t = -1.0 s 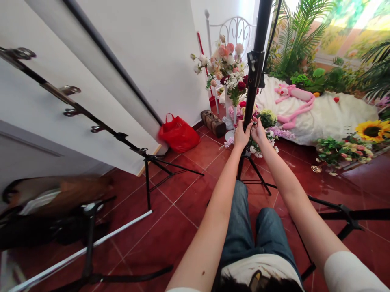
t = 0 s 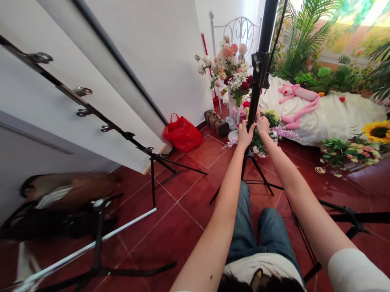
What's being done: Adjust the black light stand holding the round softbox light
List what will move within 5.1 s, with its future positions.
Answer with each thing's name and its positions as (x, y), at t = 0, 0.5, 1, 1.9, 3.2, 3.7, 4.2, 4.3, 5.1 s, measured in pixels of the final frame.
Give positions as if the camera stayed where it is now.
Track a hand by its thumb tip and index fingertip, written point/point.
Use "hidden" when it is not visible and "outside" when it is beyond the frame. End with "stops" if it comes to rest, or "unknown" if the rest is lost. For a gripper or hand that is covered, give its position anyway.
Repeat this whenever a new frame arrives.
black light stand with round lamp: (257, 89) (259, 93) (291, 138) stops
black light stand with round lamp: (377, 217) (377, 217) (377, 217) outside outside outside outside outside outside
left hand: (255, 123)/(250, 122) (257, 122)/(250, 122) (283, 145)/(277, 151) outside outside outside outside outside outside
right hand: (255, 111)/(259, 120) (283, 170)/(279, 170) (385, 219)/(368, 213) outside outside outside unknown

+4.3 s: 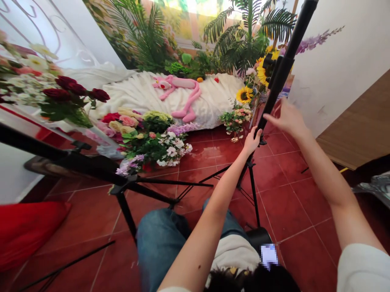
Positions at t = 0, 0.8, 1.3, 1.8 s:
right hand: (262, 118)/(272, 109) (266, 138)/(260, 146) (261, 143)/(265, 148) (259, 146)/(262, 144)

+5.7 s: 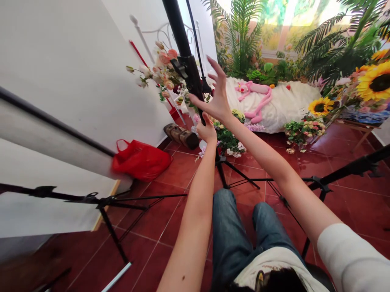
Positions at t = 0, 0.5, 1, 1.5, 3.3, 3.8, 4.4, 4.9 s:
black light stand with round lamp: (196, 91) (199, 100) (205, 124) stops
left hand: (202, 113)/(211, 120) (218, 129)/(208, 128) (219, 132)/(210, 130) (218, 132)/(209, 133) (218, 137)/(211, 134) (219, 136)/(211, 134) (219, 135)/(210, 133) (219, 137)/(213, 135)
right hand: (192, 91)/(198, 65) (190, 98)/(182, 79) unknown

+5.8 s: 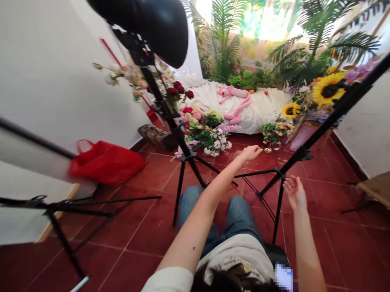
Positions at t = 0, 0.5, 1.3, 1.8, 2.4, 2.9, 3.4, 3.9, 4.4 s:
black light stand with round lamp: (326, 126) (334, 117) (333, 116) (339, 114) (322, 132) (322, 134) (322, 136) stops
left hand: (262, 150)/(260, 152) (320, 135)/(316, 141) (320, 135)/(315, 143) (320, 135)/(315, 143) (313, 147)/(311, 135) unknown
right hand: (297, 177)/(292, 177) (311, 156)/(310, 157) (324, 157)/(324, 164) (331, 101)/(361, 66) (309, 129)/(314, 121) (311, 151)/(319, 140) (305, 158)/(309, 160) (312, 154)/(303, 160) (306, 159)/(310, 164)

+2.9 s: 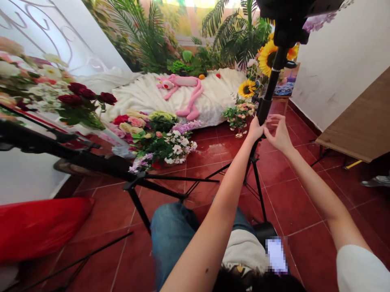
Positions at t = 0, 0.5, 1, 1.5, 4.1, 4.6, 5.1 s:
black light stand with round lamp: (58, 149) (58, 149) (58, 149) (58, 149) (50, 145) (38, 136) (38, 137)
black light stand with round lamp: (265, 109) (263, 112) (263, 112) (263, 112) (216, 161) stops
right hand: (263, 129)/(268, 116) (262, 138)/(267, 138) (267, 132)/(261, 140) (262, 139)/(268, 142) (209, 148)/(216, 156) (83, 143)/(103, 152) (76, 139)/(97, 147)

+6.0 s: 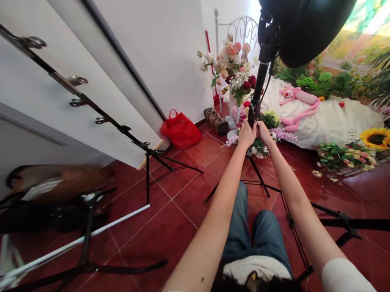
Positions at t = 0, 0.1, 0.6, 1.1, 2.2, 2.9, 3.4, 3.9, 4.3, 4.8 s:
black light stand with round lamp: (253, 112) (253, 111) (253, 113) (254, 106) (259, 87) (259, 83) (259, 83) (257, 88) stops
right hand: (257, 118)/(255, 125) (256, 122)/(255, 123) (257, 127)/(260, 123) (246, 109)/(247, 116) (261, 126)/(260, 119) (256, 125)/(254, 116) (254, 118)/(252, 114) (258, 130)/(251, 120) (258, 126)/(250, 118) (258, 126)/(249, 122)

